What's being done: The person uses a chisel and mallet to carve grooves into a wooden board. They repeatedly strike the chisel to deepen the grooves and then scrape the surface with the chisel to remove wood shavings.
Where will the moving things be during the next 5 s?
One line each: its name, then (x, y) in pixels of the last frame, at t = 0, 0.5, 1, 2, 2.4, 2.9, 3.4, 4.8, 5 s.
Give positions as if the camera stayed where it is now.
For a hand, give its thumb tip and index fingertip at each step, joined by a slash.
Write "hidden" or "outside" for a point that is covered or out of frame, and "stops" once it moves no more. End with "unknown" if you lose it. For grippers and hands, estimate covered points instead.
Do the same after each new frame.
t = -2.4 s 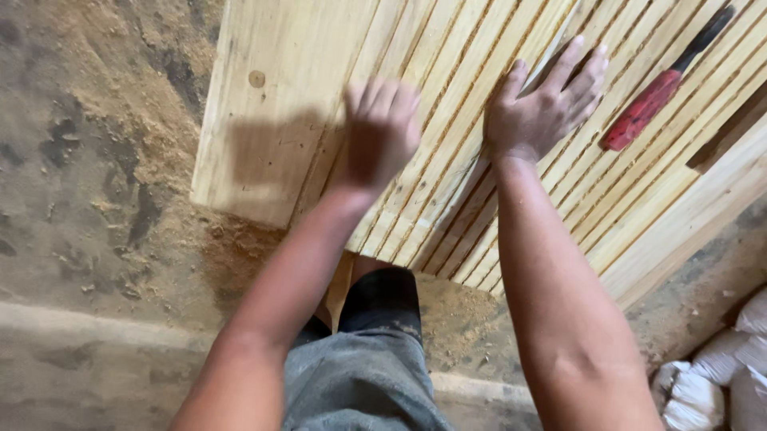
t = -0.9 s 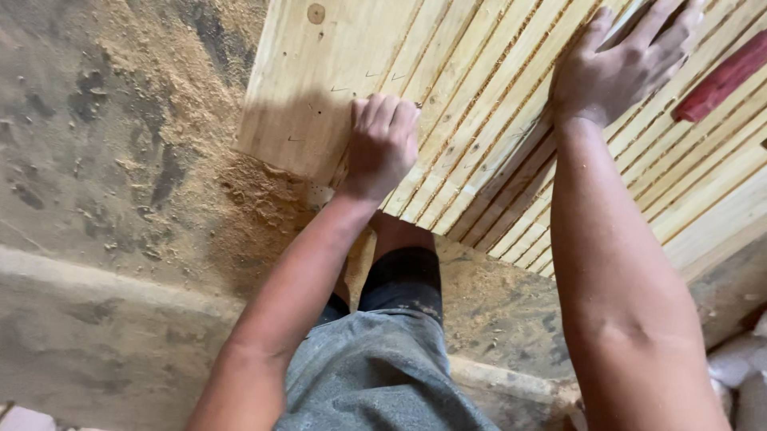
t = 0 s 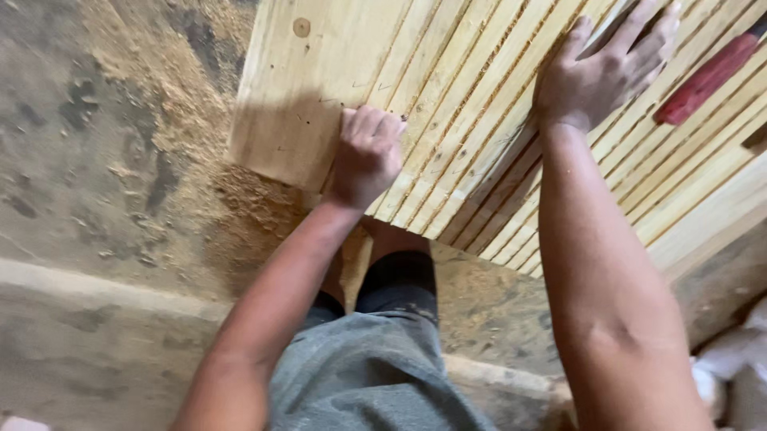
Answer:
left hand: (391, 135)/(391, 141) (379, 164)/(377, 171) (381, 150)/(379, 157) (386, 143)/(384, 149) (386, 140)/(388, 143) (391, 134)/(389, 138) (384, 144)/(383, 149) (384, 136)/(389, 131) (403, 94)/(408, 90)
right hand: (588, 29)/outside (586, 23)/outside (590, 22)/outside (591, 21)/outside (589, 20)/outside (583, 25)/outside (583, 25)/outside (576, 29)/(647, 4) (578, 24)/(648, 1)

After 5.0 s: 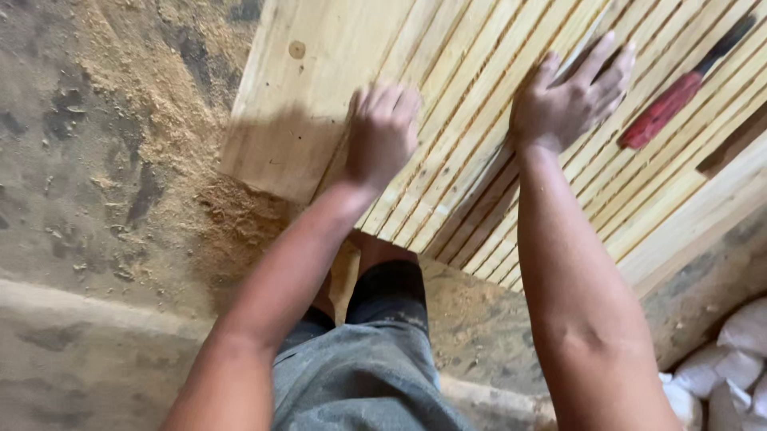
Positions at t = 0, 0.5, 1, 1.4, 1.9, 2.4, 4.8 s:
left hand: (401, 119)/(407, 116) (398, 131)/(397, 133) (400, 114)/(404, 110) (391, 130)/(394, 130) (391, 113)/(394, 111) (364, 170)/(364, 163) unknown
right hand: (560, 54)/(622, 34) (560, 53)/(623, 32) (556, 54)/(620, 32) (552, 53)/(615, 31) (554, 52)/(616, 31) (548, 53)/(612, 32) (544, 67)/(607, 47)

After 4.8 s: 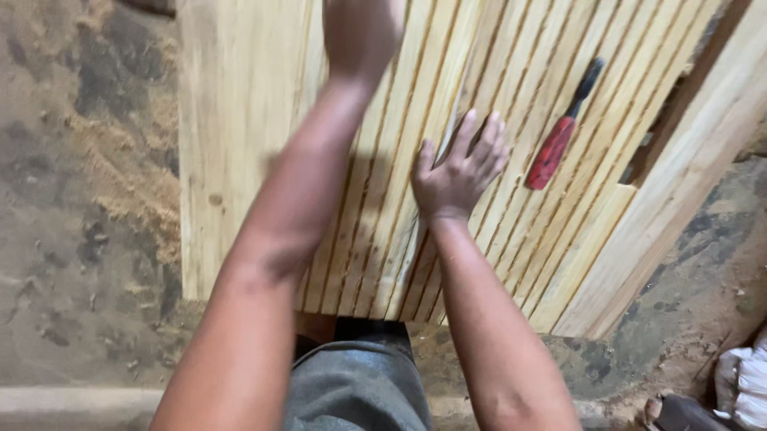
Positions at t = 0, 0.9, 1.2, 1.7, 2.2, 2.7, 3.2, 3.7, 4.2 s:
red-handled chisel: (563, 126) (563, 126) (563, 126) (563, 126) (563, 126) (536, 108) (405, 107) (371, 181) (356, 276)
small brown folded sandpaper: hidden hidden (310, 316) (254, 183) (229, 163) (234, 164) (233, 170) stops
right hand: (428, 149)/(473, 120) (424, 136)/(468, 107) (423, 136)/(465, 108) (431, 132)/(474, 105) (445, 131)/(480, 110) (527, 113)/(530, 85) (410, 108)/(405, 69) (374, 185)/(372, 144) (362, 278)/(361, 245)

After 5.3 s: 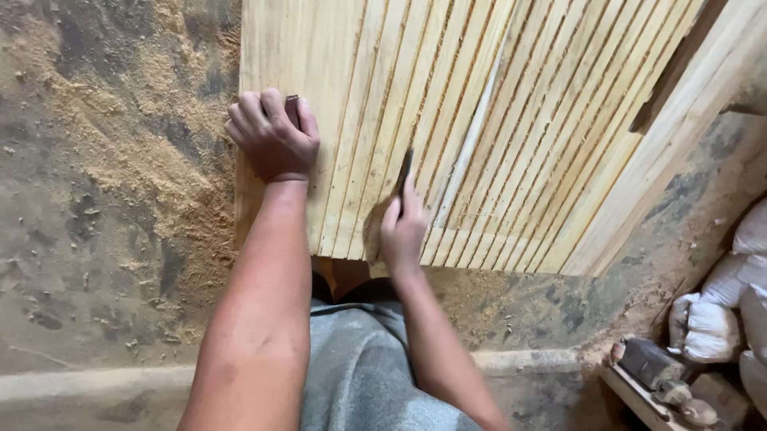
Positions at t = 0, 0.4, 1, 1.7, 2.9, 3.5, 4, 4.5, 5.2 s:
red-handled chisel: (400, 192) (400, 194) (410, 162) (390, 264) (406, 203) (390, 254) (393, 252) (416, 174) (432, 105)
small brown folded sandpaper: (291, 110) (293, 103) (292, 107) (303, 103) (301, 102) (300, 101) stops
right hand: (398, 191)/(411, 164) (398, 194)/(410, 168) (411, 174)/(416, 144) (387, 276)/(397, 251) (400, 221)/(410, 193) (387, 265)/(396, 242) (390, 261)/(400, 237) (411, 191)/(418, 161) (428, 119)/(438, 85)

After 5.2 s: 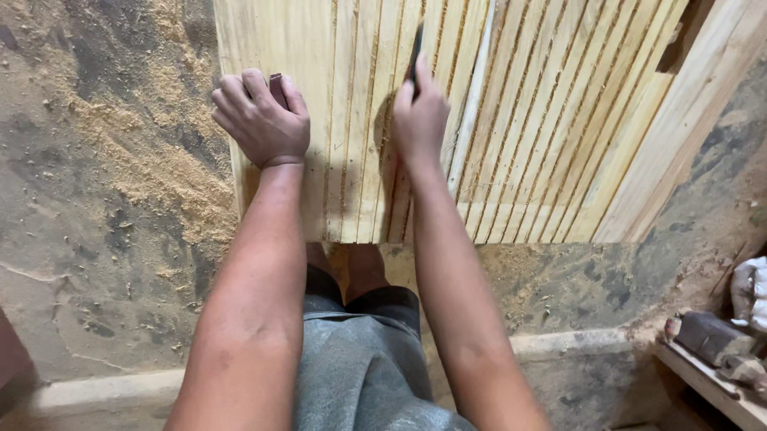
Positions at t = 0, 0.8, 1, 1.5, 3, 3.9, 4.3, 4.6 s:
red-handled chisel: (411, 79) outside (413, 70) (386, 276) (380, 270) (403, 196) (403, 136) (410, 75)
small brown folded sandpaper: (277, 90) (273, 91) (271, 90) (268, 70) (346, 244) (371, 215) (277, 7) (276, 10)
left hand: (280, 80)/(258, 82) (279, 77)/(256, 83) (276, 77)/(254, 83) (275, 61)/(247, 68) (361, 236)/(351, 235) (377, 198)/(366, 203) (296, 3)/(283, 18) outside/(276, 6)
right hand: (409, 94)/(414, 57) outside (409, 81)/(408, 51) (382, 276)/(393, 252) (378, 282)/(390, 251) (399, 194)/(410, 165) (401, 128)/(407, 90) (408, 73)/(420, 41)

